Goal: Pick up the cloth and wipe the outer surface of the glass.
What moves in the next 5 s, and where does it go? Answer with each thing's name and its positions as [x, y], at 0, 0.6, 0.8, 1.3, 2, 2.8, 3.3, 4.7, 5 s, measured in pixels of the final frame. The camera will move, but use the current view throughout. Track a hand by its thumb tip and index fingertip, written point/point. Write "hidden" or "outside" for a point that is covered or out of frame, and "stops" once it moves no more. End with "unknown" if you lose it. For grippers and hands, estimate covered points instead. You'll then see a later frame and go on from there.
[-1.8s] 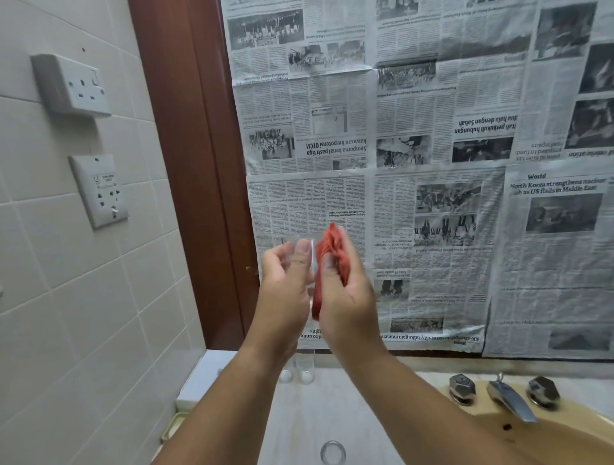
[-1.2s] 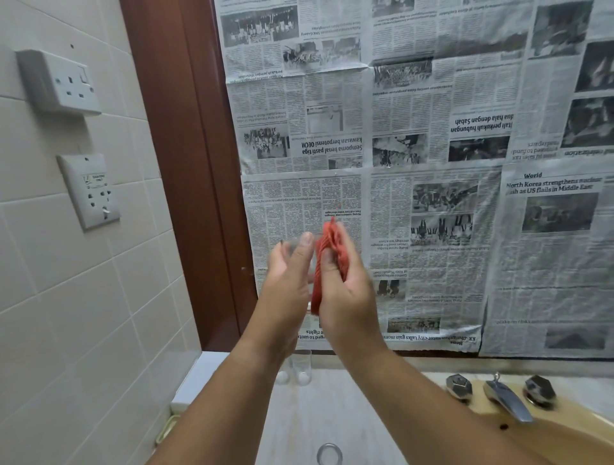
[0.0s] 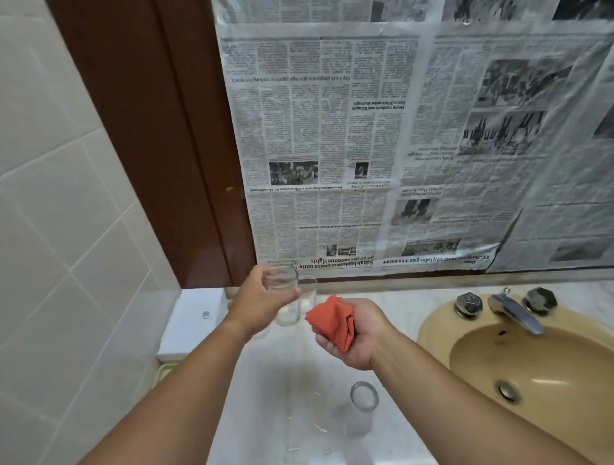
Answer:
red cloth: [333, 321] [319, 337] [318, 337] [341, 328] [374, 351] [474, 242] [539, 177] [571, 193] [586, 160]
clear drinking glass: [283, 294] [276, 301] [276, 300] [282, 306] [292, 317] hidden hidden hidden hidden
clear drinking glass: [361, 407] [361, 407] [361, 407] [361, 407] [362, 371] [436, 253] [510, 213] [536, 181] [553, 173]
left hand: [302, 290]/[281, 274] [291, 317]/[277, 288] [290, 317]/[279, 289] [307, 321]/[303, 292] [383, 394]/[380, 375] [441, 223]/[440, 232] [501, 169]/[494, 182] [579, 143]/[494, 150] [608, 127]/[518, 130]
right hand: [333, 301]/[318, 311] [328, 320]/[313, 327] [326, 320]/[312, 326] [348, 308]/[340, 311] [379, 358]/[364, 332] [469, 245]/[476, 198] [551, 173]/[545, 126] [576, 194]/[593, 127] [596, 163]/[602, 99]

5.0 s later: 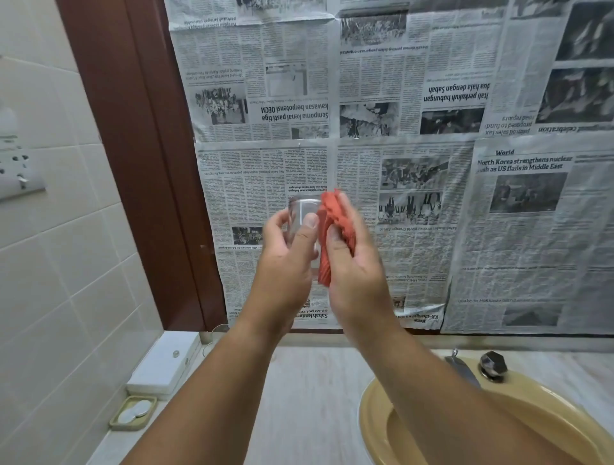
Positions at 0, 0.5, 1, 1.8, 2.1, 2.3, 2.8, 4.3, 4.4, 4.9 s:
red cloth: [332, 228] [331, 239] [336, 219] [322, 218] [325, 220] [306, 248] [317, 250] [286, 267] [284, 275] [288, 297]
clear drinking glass: [306, 235] [306, 238] [312, 248] [296, 245] [300, 247] [282, 240] [294, 254] [289, 273] [285, 283] [290, 293]
left hand: [313, 211]/[308, 211] [303, 216]/[306, 220] [303, 224]/[321, 227] [296, 224]/[307, 228] [297, 234]/[305, 230] [279, 221]/[279, 223] [284, 230]/[299, 242] [273, 236]/[282, 254] [251, 224]/[281, 261] [263, 239]/[288, 268]
right hand: [332, 230]/[336, 196] [331, 235]/[339, 202] [340, 218]/[343, 188] [323, 215]/[330, 186] [326, 217]/[333, 188] [303, 246]/[314, 209] [321, 232]/[314, 214] [279, 269]/[313, 270] [275, 279]/[313, 271] [271, 283]/[287, 297]

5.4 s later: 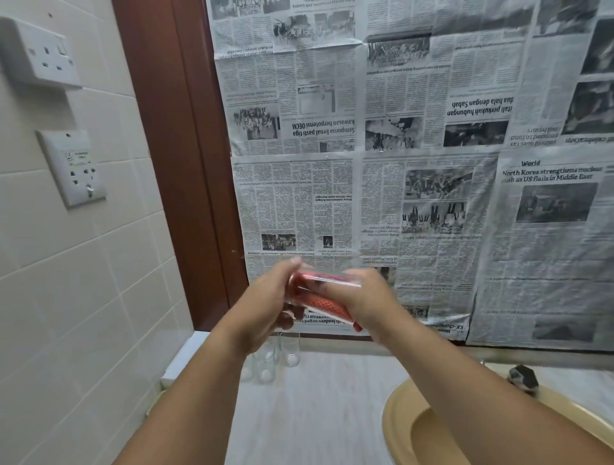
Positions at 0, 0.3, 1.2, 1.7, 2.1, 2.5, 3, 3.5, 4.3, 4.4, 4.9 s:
red cloth: [321, 299] [322, 294] [322, 281] [307, 282] [280, 290] [264, 302] [243, 302] [243, 306] [248, 290] [254, 298] [294, 277]
clear drinking glass: [324, 293] [326, 291] [324, 294] [307, 293] [277, 291] [259, 294] [242, 297] [239, 300] [252, 298] [254, 293] [239, 274]
left hand: [298, 253]/[314, 288] [299, 247]/[299, 278] [301, 243]/[314, 289] [284, 248]/[295, 286] [256, 245]/[273, 285] [240, 255]/[244, 279] [221, 264]/[230, 276] [220, 258]/[218, 287] [239, 260]/[246, 294] [239, 257]/[240, 282] [226, 270]/[233, 275]
right hand: [307, 288]/[330, 298] [306, 278]/[324, 291] [313, 283]/[346, 281] [298, 284]/[329, 283] [280, 283]/[303, 288] [242, 282]/[251, 290] [222, 279]/[233, 304] [222, 286]/[239, 304] [233, 286]/[271, 289] [252, 270]/[265, 286] [296, 263]/[289, 261]

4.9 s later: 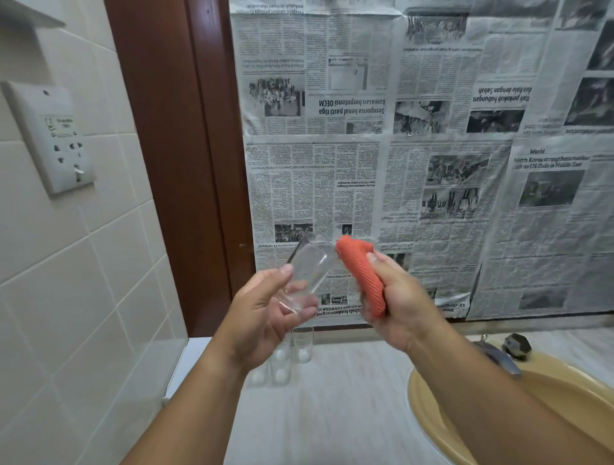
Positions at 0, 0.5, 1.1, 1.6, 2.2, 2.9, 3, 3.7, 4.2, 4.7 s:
red cloth: [363, 271] [325, 270] [334, 244] [341, 256] [355, 232] [358, 225] [351, 243] [365, 224] [359, 249] [345, 294]
clear drinking glass: [307, 272] [299, 267] [309, 259] [315, 254] [328, 254] [330, 254] [321, 251] [335, 251] [329, 255] [328, 259]
left hand: [296, 268]/[295, 273] [311, 237]/[306, 244] [322, 218]/[324, 229] [323, 218]/[312, 215] [332, 214]/[345, 222] [331, 217]/[345, 221] [337, 211]/[330, 214] [337, 215]/[350, 222] [356, 226]/[336, 214] [344, 232]/[338, 230]
right hand: [366, 256]/[353, 254] [338, 244]/[332, 226] [348, 232]/[342, 208] [347, 255]/[355, 218] [366, 229]/[372, 198] [373, 219]/[379, 187] [358, 241]/[367, 204] [376, 223]/[387, 187] [365, 243]/[372, 209] [340, 273]/[322, 275]

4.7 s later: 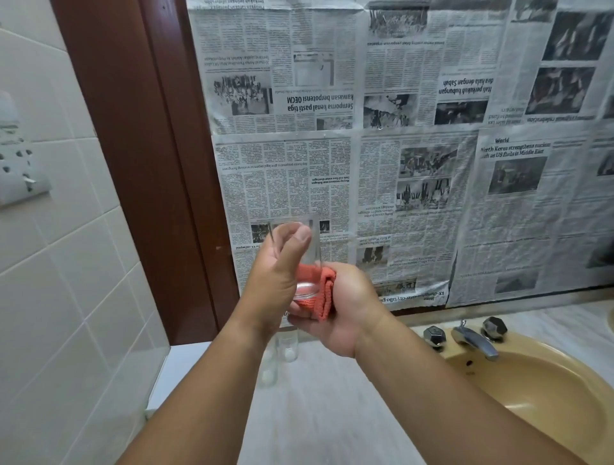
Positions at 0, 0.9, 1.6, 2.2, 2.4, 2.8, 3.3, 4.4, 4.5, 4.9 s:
red cloth: [319, 290] [278, 284] [345, 351] [335, 372] [332, 369] [329, 365] [322, 335] [355, 379] [356, 378] [357, 389]
clear drinking glass: [298, 257] [280, 274] [308, 327] [293, 358] [291, 356] [290, 355] hidden hidden hidden hidden
left hand: [312, 229]/[309, 227] [247, 248]/[305, 262] [321, 315]/[296, 301] [308, 356]/[289, 334] [304, 355]/[285, 335] [304, 354]/[284, 335] [298, 333]/[303, 327] [343, 334]/[334, 336] [341, 335]/[332, 340] [341, 357]/[326, 351]
right hand: [314, 270]/[294, 273] [275, 307]/[262, 284] [346, 345]/[338, 345] [341, 360]/[330, 364] [336, 355]/[326, 361] [333, 351]/[322, 357] [330, 323]/[318, 317] [351, 298]/[347, 299] [360, 298]/[357, 300] [350, 324]/[344, 327]

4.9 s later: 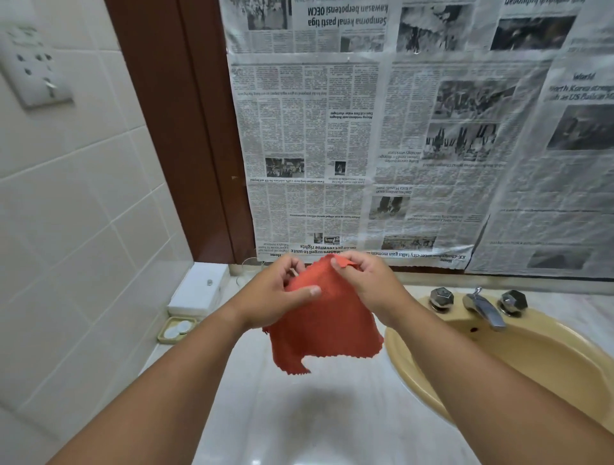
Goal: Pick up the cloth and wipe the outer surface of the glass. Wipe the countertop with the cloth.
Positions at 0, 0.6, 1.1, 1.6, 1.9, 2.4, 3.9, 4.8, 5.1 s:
red cloth: [324, 318] [269, 281] [256, 363] [259, 361] [275, 364] [322, 372] [305, 408] [386, 345] [386, 338]
left hand: [315, 288]/[304, 281] [220, 280]/[235, 278] [225, 383]/[214, 394] [264, 349]/[248, 330] [296, 361]/[279, 336] [345, 366]/[323, 343] [303, 399]/[286, 375] [402, 349]/[384, 334] [368, 326]/[373, 311]
right hand: [330, 260]/[325, 263] [313, 268]/[305, 270] [303, 406]/[291, 409] [299, 378]/[292, 382] [366, 355]/[359, 352] [436, 361]/[434, 371] [435, 361]/[434, 365] [442, 352]/[436, 356] [439, 353]/[434, 358]

